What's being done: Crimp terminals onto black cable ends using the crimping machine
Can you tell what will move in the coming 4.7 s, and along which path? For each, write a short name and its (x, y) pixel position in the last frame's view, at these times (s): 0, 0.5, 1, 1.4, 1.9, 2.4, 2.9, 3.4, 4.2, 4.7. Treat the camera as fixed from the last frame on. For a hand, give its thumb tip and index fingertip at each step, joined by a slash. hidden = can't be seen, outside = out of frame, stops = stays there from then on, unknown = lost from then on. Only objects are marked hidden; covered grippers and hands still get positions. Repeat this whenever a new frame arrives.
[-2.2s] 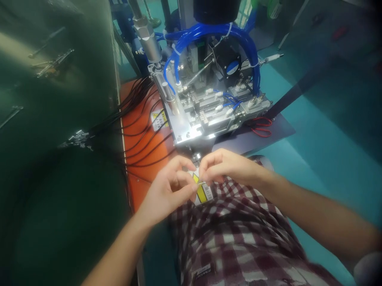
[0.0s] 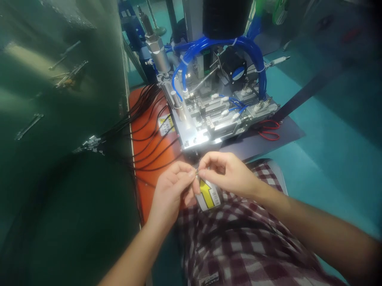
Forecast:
black cable with thin wire ends: (196, 172) (196, 173) (198, 171) (199, 175) (201, 176) (200, 179) (201, 176) stops
left hand: (197, 171)/(193, 176) (196, 169)/(193, 173) (197, 170)/(194, 176) (200, 173)/(198, 176) (202, 175)/(199, 176) (204, 180)/(198, 178) (203, 176)/(198, 182) (201, 174)/(196, 179) stops
right hand: (200, 174)/(201, 175) (198, 179)/(199, 181) (202, 169)/(203, 173) (201, 174)/(204, 178) (206, 177)/(206, 179) (204, 176)/(202, 179) (205, 167)/(201, 171) (210, 174)/(198, 172) (200, 173)/(199, 174) (200, 172)/(202, 176)

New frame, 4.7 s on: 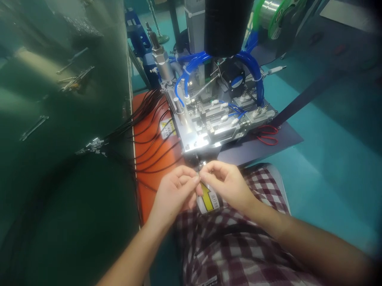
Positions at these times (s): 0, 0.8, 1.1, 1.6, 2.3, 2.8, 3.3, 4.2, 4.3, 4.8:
black cable with thin wire ends: (199, 176) (201, 178) (201, 179) (199, 178) (197, 178) (204, 168) (203, 162) stops
left hand: (202, 176)/(196, 180) (205, 180)/(199, 183) (206, 182)/(201, 184) (201, 176)/(196, 181) (198, 176)/(195, 180) (205, 168)/(202, 172) (202, 164)/(201, 166) (198, 165)/(202, 167) stops
right hand: (200, 175)/(202, 179) (204, 178)/(203, 179) (204, 180)/(204, 183) (201, 179)/(204, 181) (202, 175)/(201, 180) (208, 166)/(208, 171) (210, 159)/(206, 161) (207, 159)/(208, 164) (210, 157)/(210, 164) (208, 162)/(210, 166)

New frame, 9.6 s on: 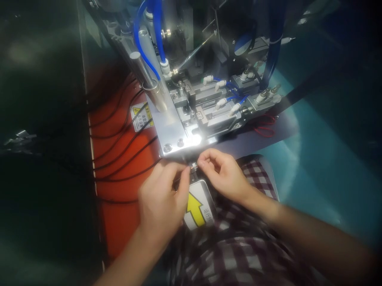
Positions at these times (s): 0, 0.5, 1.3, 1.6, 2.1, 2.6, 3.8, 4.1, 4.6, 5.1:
left hand: (186, 172)/(186, 174) (186, 171)/(188, 172) (184, 177)/(186, 176) (181, 178)/(185, 177) (182, 178)/(185, 176) (182, 177)/(185, 177) (181, 177)/(185, 176) (177, 178)/(184, 173) stops

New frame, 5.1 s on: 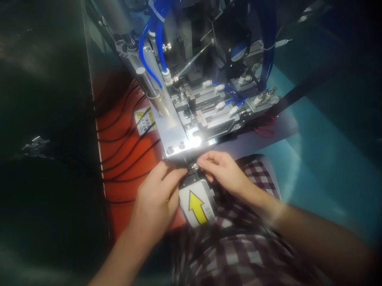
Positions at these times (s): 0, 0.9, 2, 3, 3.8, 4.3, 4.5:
black cable with thin wire ends: (189, 169) (193, 168) (195, 168) (191, 169) (192, 168) (195, 167) (197, 166)
left hand: (177, 178)/(187, 172) (177, 180)/(192, 169) (178, 179)/(193, 170) (177, 179)/(188, 173) (176, 180)/(188, 172) (181, 180)/(193, 167) (180, 180)/(193, 168)
right hand: (196, 161)/(201, 169) (196, 161)/(203, 171) (202, 155)/(203, 171) (202, 157)/(205, 168) (199, 161)/(202, 166) (197, 162)/(207, 172) (204, 158)/(202, 167)

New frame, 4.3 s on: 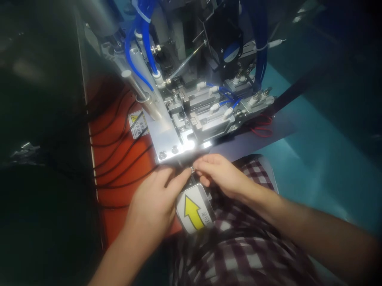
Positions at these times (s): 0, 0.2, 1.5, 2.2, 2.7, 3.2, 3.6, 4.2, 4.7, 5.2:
black cable with thin wire ends: (191, 171) (192, 170) (189, 171) (188, 172) (189, 172) (189, 171) (190, 170) (190, 171) (188, 173) (176, 180)
left hand: (176, 185)/(189, 171) (175, 185)/(188, 171) (173, 184)/(185, 175) (175, 183)/(185, 174) (174, 184)/(186, 173) (172, 184)/(186, 174) (174, 183)/(186, 174) (173, 184)/(186, 174) (171, 184)/(189, 175) (158, 192)/(173, 182)
right hand: (193, 166)/(203, 176) (200, 161)/(198, 170) (192, 166)/(195, 171) (190, 165)/(198, 175) (195, 169)/(198, 176) (195, 170)/(198, 176) (198, 163)/(202, 176) (194, 162)/(199, 176) (190, 170)/(197, 174) (191, 168)/(196, 173)

